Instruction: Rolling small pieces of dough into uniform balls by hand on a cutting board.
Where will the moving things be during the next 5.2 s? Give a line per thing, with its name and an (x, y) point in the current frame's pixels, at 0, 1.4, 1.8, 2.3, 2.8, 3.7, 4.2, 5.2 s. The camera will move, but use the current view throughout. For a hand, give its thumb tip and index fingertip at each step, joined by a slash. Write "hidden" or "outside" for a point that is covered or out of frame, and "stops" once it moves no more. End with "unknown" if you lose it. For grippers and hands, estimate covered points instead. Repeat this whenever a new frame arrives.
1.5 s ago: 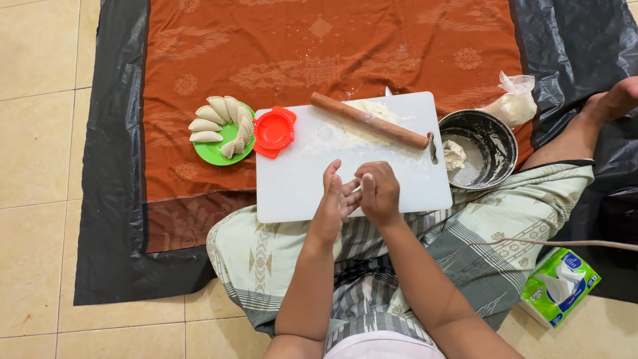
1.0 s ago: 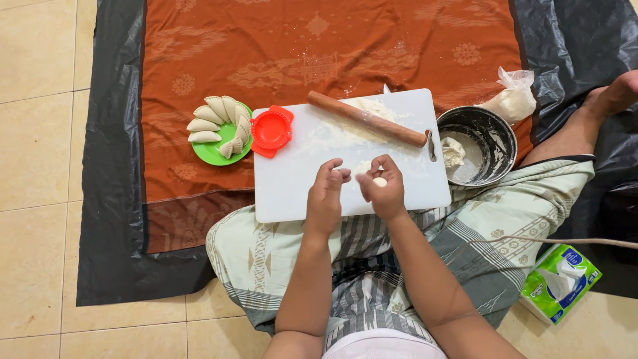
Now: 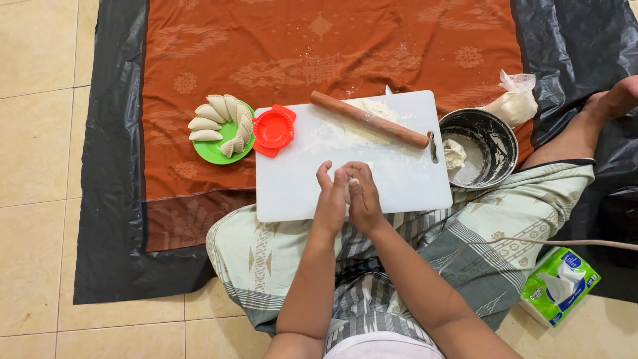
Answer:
white dough ball: (353, 183) (325, 190) (362, 183) hidden hidden (368, 190) (377, 189) (373, 188)
left hand: (337, 168)/(329, 164) (305, 172)/(327, 179) (331, 168)/(340, 158) (348, 171)/(345, 163) (306, 169)/(317, 172) (347, 172)/(354, 173) (347, 173)/(351, 173) (344, 173)/(346, 172)
right hand: (354, 181)/(337, 172) (346, 199)/(338, 178) (363, 181)/(351, 181) (374, 165)/(373, 167) (355, 190)/(339, 163) (351, 183)/(360, 192) (362, 177)/(365, 189) (354, 184)/(366, 190)

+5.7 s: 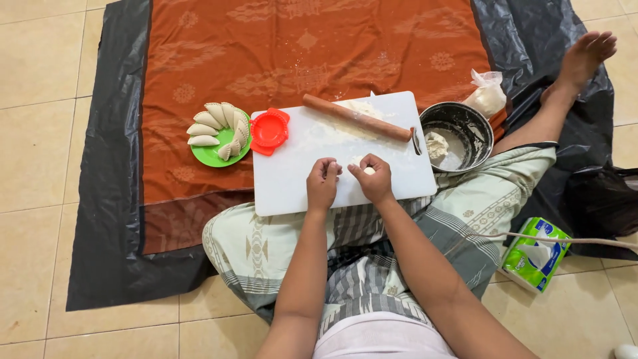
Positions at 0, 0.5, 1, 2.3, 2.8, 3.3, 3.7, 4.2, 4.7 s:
white dough ball: (369, 172) (317, 163) (348, 147) hidden (378, 169) (347, 172) (324, 175) (340, 171) (355, 167)
left hand: (333, 163)/(336, 163) (320, 151)/(325, 150) (331, 122)/(347, 128) (339, 142)/(349, 164) (361, 159)/(367, 156) (335, 158)/(339, 150) (313, 156)/(329, 170) (336, 156)/(345, 150) (351, 160)/(349, 147)
right hand: (350, 165)/(363, 171) (361, 157)/(338, 144) (360, 142)/(346, 123) (365, 166)/(350, 143) (357, 159)/(372, 149) (371, 162)/(353, 144) (344, 181)/(330, 163) (347, 162)/(343, 159) (380, 154)/(365, 145)

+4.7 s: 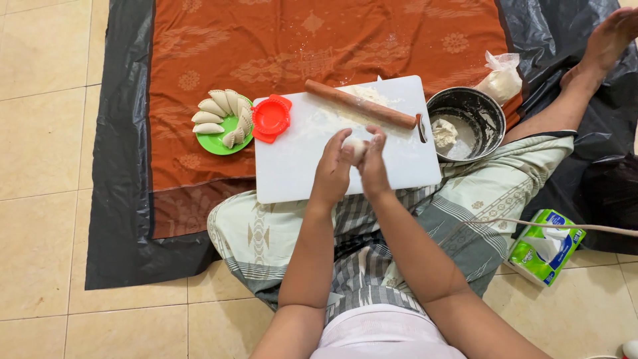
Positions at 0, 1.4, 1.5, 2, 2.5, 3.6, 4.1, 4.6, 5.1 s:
white dough ball: (356, 150) (325, 161) (324, 164) (319, 167) (316, 157) (343, 153) (346, 150) (350, 148) (345, 148)
left hand: (351, 142)/(350, 128) (320, 141)/(310, 131) (322, 144)/(306, 132) (309, 150)/(300, 134) (325, 145)/(313, 133) (354, 161)/(344, 133) (353, 156)/(346, 131) (354, 154)/(350, 135) (347, 150)/(340, 138)
right hand: (383, 136)/(368, 126) (328, 166)/(329, 159) (325, 167)/(326, 160) (329, 172)/(329, 165) (329, 171)/(350, 144) (356, 155)/(376, 133) (365, 149)/(377, 138) (359, 150)/(368, 142) (354, 154)/(366, 137)

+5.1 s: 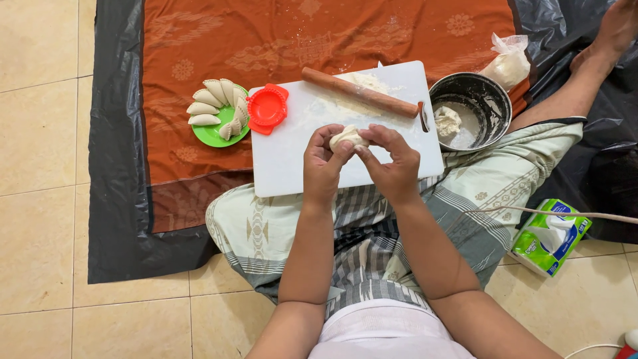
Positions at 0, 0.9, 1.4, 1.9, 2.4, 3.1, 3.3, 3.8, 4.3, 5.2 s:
white dough ball: (346, 141) (341, 140) (334, 141) (327, 142) (332, 145) (329, 146) (332, 145) (354, 148) (357, 148) (321, 163)
small dough scrap: hidden hidden (360, 144) (481, 109) hidden hidden hidden hidden hidden hidden
left hand: (348, 142)/(341, 129) (335, 134)/(334, 129) (333, 134)/(325, 127) (330, 137)/(321, 127) (331, 136)/(325, 130) (326, 140)/(322, 129) (338, 153)/(327, 131) (354, 147)/(350, 138) (353, 154)/(351, 143) (305, 136)/(318, 145)
right hand: (355, 146)/(368, 128) (351, 150)/(358, 142) (355, 149)/(364, 137) (481, 114)/(488, 108) (449, 123)/(455, 119) (452, 129)/(460, 118) (458, 127)/(465, 115) (364, 160)/(363, 136) (365, 155)/(371, 123) (353, 164)/(352, 148)

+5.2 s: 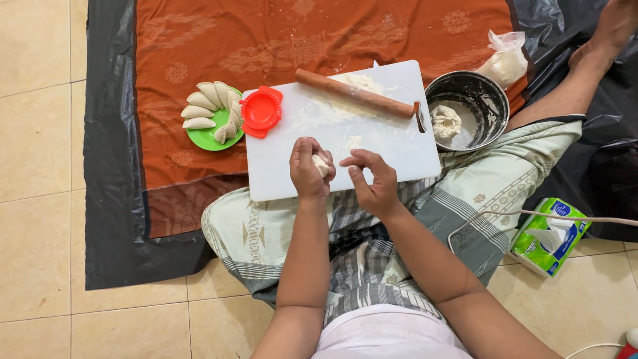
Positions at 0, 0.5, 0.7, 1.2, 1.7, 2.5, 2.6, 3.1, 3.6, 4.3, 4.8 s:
white dough ball: (319, 166) (319, 164) (318, 163) (318, 161) (321, 160) (327, 158) (321, 160) (356, 160) (389, 160) (328, 162) (386, 164)
left hand: (302, 139)/(315, 147) (339, 140)/(348, 135) (349, 143)/(351, 141) (295, 147)/(318, 152) (324, 141)/(337, 137) (311, 146)/(326, 140) (296, 147)/(319, 150) (336, 145)/(342, 134) (344, 147)/(354, 141) (309, 141)/(330, 154) (350, 145)/(360, 145)
right hand: (351, 167)/(349, 151) (373, 147)/(359, 156) (376, 139)/(373, 146) (353, 165)/(337, 142) (362, 168)/(346, 159) (380, 159)/(356, 133) (368, 164)/(343, 143) (372, 154)/(356, 150) (372, 147)/(379, 149) (365, 178)/(342, 152) (371, 151)/(378, 156)

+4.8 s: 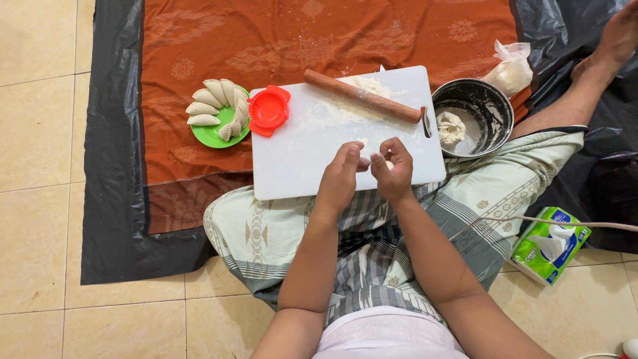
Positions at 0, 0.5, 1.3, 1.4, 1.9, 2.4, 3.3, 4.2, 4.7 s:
white dough ball: (389, 165) (324, 161) (382, 159) (387, 161) (372, 148) (332, 165) (376, 160) (365, 167) (390, 160)
left hand: (354, 145)/(363, 145) (300, 144)/(324, 151) (353, 150)/(365, 134) (351, 148)/(364, 139) (366, 148)/(363, 132) (314, 144)/(338, 159) (363, 148)/(357, 133) (329, 146)/(340, 134) (348, 148)/(350, 134)
right hand: (374, 152)/(381, 156) (368, 164)/(347, 146) (366, 150)/(374, 156) (366, 152)/(378, 159) (399, 148)/(382, 132) (372, 179)/(348, 155) (401, 140)/(386, 135) (371, 162)/(351, 156) (361, 158)/(387, 156)

